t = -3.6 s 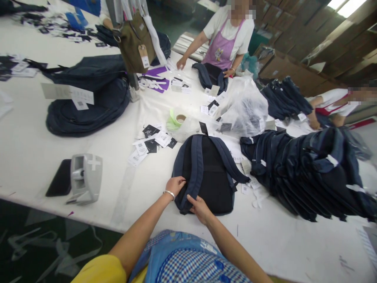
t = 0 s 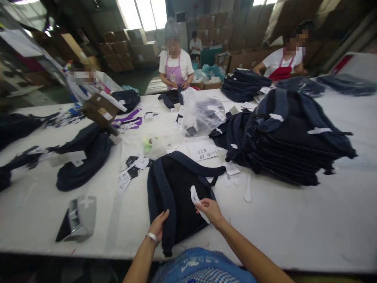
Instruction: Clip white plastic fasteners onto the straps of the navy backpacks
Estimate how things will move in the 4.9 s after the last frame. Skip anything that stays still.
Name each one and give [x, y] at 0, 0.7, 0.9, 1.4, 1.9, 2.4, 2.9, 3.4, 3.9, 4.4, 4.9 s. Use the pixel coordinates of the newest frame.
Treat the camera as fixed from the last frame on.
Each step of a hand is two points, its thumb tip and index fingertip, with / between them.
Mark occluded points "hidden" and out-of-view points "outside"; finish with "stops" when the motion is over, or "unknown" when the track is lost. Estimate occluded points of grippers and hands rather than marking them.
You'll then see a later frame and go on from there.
white plastic fastener: [199, 204] [170, 217] [169, 218] [180, 214] [172, 218] [163, 223] [160, 224] [162, 224] stops
right hand: [196, 203]/[198, 206] [202, 194]/[202, 186] [171, 210]/[170, 213] [175, 212]/[178, 214] [161, 226]/[164, 228] [162, 223]/[164, 224] [167, 227]/[169, 222] [172, 223]/[167, 225] [164, 221]/[166, 222] [164, 222]/[167, 223] [162, 223]/[165, 221]

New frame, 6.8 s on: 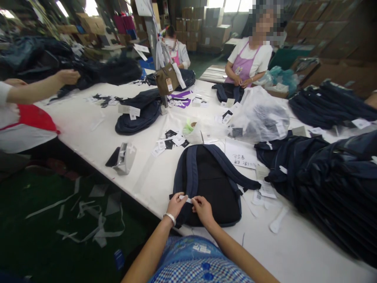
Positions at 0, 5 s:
navy backpack: [207, 184] [206, 165]

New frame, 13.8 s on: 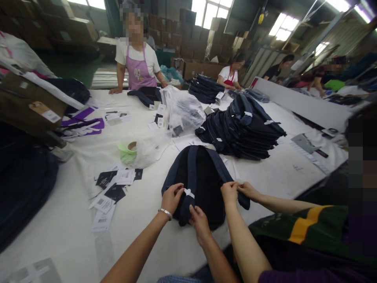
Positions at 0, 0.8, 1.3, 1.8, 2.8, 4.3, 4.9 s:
navy backpack: [196, 186] [201, 184] [200, 183] [193, 185] [195, 193] [193, 184] [192, 178]
white plastic fastener: [189, 193] [192, 195] [174, 183] hidden hidden hidden hidden
left hand: [183, 189]/[183, 185] [188, 190]/[185, 193] [173, 177]/[171, 181] [160, 186]/[161, 182] [182, 190]/[188, 190] [180, 181]/[181, 178] [172, 184]/[173, 181]
right hand: [190, 205]/[189, 207] [190, 206]/[189, 209] [193, 201]/[190, 204] [201, 194]/[199, 193] [191, 173]/[186, 174] [187, 163]/[184, 168] [177, 184]/[172, 180]

